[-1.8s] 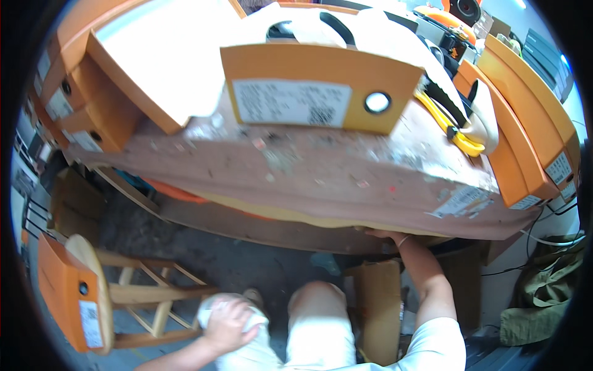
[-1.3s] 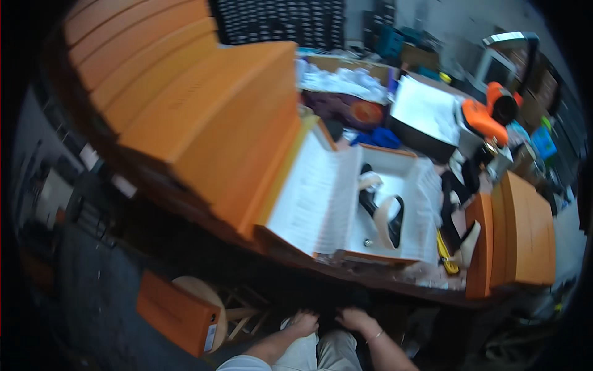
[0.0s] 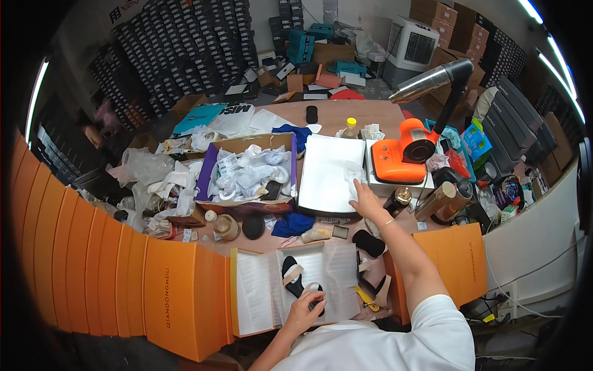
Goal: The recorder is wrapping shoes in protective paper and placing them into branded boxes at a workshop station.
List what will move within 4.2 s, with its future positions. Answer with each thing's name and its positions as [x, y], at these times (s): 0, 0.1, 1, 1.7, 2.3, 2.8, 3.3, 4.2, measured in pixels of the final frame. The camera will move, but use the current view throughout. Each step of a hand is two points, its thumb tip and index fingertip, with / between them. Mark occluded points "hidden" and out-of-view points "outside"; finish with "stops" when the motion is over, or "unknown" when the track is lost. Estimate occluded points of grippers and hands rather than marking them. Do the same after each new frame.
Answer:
black and beige heeled sandal: [373, 288] [373, 288] [373, 288] [373, 288] [373, 288] [373, 288] [373, 288] [364, 276]
white translucent shoe bag: [353, 173] [353, 175] [300, 221] [290, 249] [290, 285] [276, 290] [292, 290] [293, 293]
left hand: [324, 303]/[324, 295] [326, 291]/[325, 284] [269, 216]/[271, 212] [293, 275]/[288, 267] [293, 315]/[285, 302] [270, 303]/[267, 284] [265, 301]/[269, 288] [266, 289]/[269, 280]
right hand: [352, 203]/[357, 180] [350, 198]/[353, 178] [338, 242]/[334, 226] [304, 259]/[301, 256] [190, 202]/[183, 199] [324, 185]/[322, 187] [317, 292]/[313, 284] [359, 296]/[372, 285]

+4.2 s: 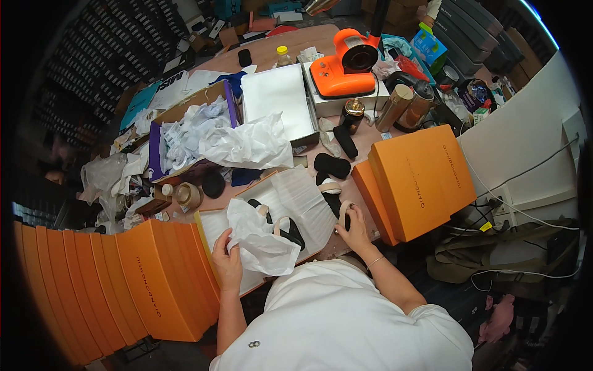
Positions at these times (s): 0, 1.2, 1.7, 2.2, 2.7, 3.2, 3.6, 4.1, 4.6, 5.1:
black and beige heeled sandal: [336, 202] [310, 236] [319, 242] [343, 225] [367, 219] hidden hidden hidden hidden hidden
black and beige heeled sandal: [278, 225] [278, 225] [278, 225] [278, 225] [278, 225] [278, 225] [269, 226] [284, 226] [276, 240] [270, 234]
white translucent shoe bag: [259, 241] [275, 201] [279, 198] [328, 216] [363, 215] [356, 208] stops
white translucent shoe bag: [248, 144] [248, 144] [248, 144] [248, 144] [248, 144] [233, 138] [196, 203] [212, 206] [216, 200] [247, 196]
left hand: [234, 245]/[234, 234] [255, 240]/[257, 229] [287, 221]/[288, 215] [334, 262]/[340, 253] [322, 226]/[323, 203] [210, 136]/[209, 135] [199, 204]/[195, 199] [215, 210]/[212, 209] [220, 203]/[220, 204] [254, 229]/[250, 219]
right hand: [337, 225]/[347, 210] [314, 229]/[304, 233] [342, 234]/[315, 227] [343, 211]/[330, 204] [358, 225]/[361, 213] [276, 262]/[266, 253] [290, 254]/[276, 223] [294, 240]/[289, 225] [292, 258]/[277, 241] [283, 257]/[273, 239]

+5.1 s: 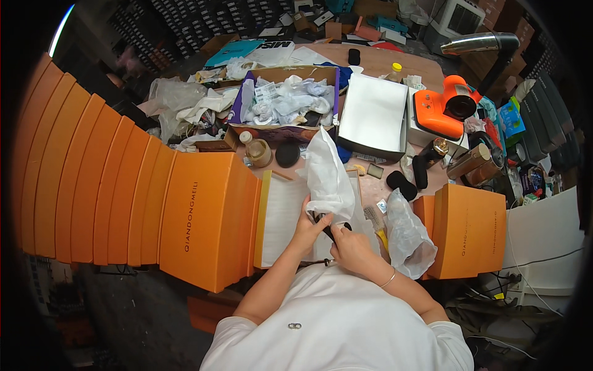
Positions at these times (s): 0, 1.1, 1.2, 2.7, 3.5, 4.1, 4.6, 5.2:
black and beige heeled sandal: [334, 221] [349, 213] [349, 215] [368, 206] hidden hidden hidden hidden
white translucent shoe bag: [328, 178] [320, 189] [321, 190] [366, 193] [342, 188] [412, 237] [370, 229] [423, 245]
white foam liner sheet: [292, 218] [292, 218] [292, 218] [292, 218] [292, 218] [292, 218] [292, 218] [329, 217]
left hand: [321, 210]/[318, 200] [294, 197]/[297, 190] [296, 198]/[298, 190] [383, 247]/[397, 234] [319, 207]/[325, 200] [368, 265]/[389, 239] [317, 230]/[311, 209] [367, 254]/[362, 229]
right hand: [336, 247]/[334, 226] [363, 209]/[354, 212] [367, 209]/[357, 213] [346, 220]/[348, 202] [348, 259]/[362, 231] [403, 252]/[391, 238] [359, 258]/[363, 238] [415, 269]/[416, 247]

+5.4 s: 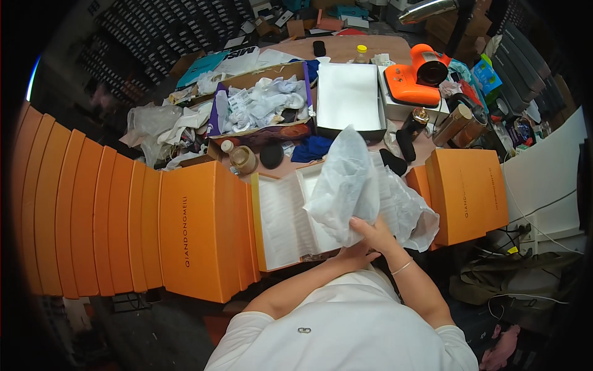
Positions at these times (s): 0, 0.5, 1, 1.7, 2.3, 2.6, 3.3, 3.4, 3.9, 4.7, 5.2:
white translucent shoe bag: [412, 211] [412, 211] [412, 211] [412, 211] [410, 214] [426, 201] [396, 315] [397, 332] outside outside outside
white translucent shoe bag: [344, 187] [318, 217] [323, 229] [320, 194] [320, 194] hidden hidden hidden hidden hidden hidden
white foam liner sheet: [301, 211] [301, 211] [336, 195] [353, 190] [357, 192] [367, 215] stops
left hand: [377, 255]/[378, 239] [300, 248]/[308, 248] [332, 232]/[331, 233] [342, 226]/[336, 199] [359, 215]/[364, 204] [366, 199]/[369, 195] [393, 326]/[397, 324] [392, 338]/[396, 336] outside outside outside
right hand: [352, 220]/[351, 206] [328, 236]/[331, 219] [330, 240]/[333, 215] [388, 202]/[394, 184] [421, 202]/[420, 195] [409, 228]/[425, 207] [369, 352]/[376, 347] [368, 367]/[373, 361] outside outside outside

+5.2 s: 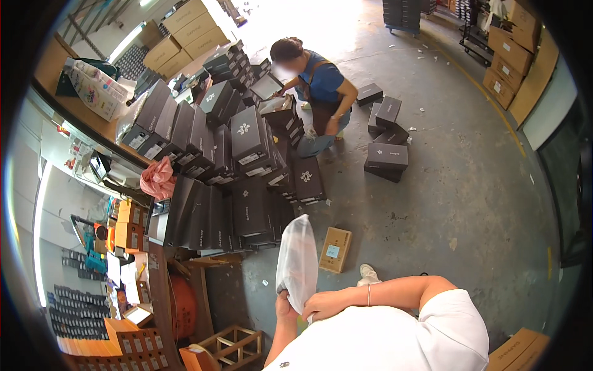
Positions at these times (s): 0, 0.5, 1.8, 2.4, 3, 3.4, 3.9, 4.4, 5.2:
white translucent shoe bag: [296, 262] [286, 302] [272, 297] [277, 295] [271, 295] [265, 300] [271, 299] stops
left hand: [288, 291]/[292, 280] [260, 312]/[258, 301] [260, 304]/[260, 294] [267, 301]/[265, 293] [263, 299]/[263, 289] [256, 300]/[261, 289] [262, 299]/[267, 290] [262, 298]/[265, 287] [268, 296]/[267, 286]
right hand: [315, 319]/[305, 320] [318, 275]/[313, 281] [294, 312]/[289, 293] [298, 312]/[294, 292] [294, 313]/[287, 292] [288, 327]/[277, 301] [294, 325]/[283, 300] [291, 324]/[280, 294] [279, 309]/[271, 277]

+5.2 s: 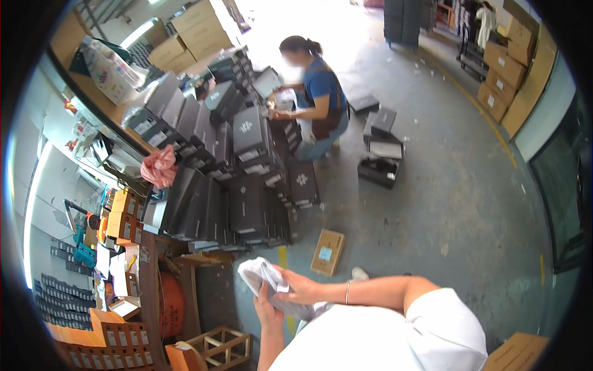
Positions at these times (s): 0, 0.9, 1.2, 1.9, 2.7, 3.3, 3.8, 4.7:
white translucent shoe bag: [271, 286] [273, 285] [278, 294] [239, 343] [224, 337] [209, 296] [201, 283] [153, 310]
left hand: [264, 283]/[263, 273] [266, 284]/[264, 275] [271, 293]/[269, 287] [230, 346]/[232, 337] [220, 340]/[226, 331] [198, 294]/[208, 291] [191, 279]/[201, 277] [153, 312]/[156, 309]
right hand: [276, 296]/[269, 263] [281, 296]/[274, 267] [286, 304]/[276, 278] [247, 350]/[237, 334] [227, 345]/[222, 327] [290, 260]/[296, 248] [293, 281]/[298, 279] [164, 320]/[157, 304]

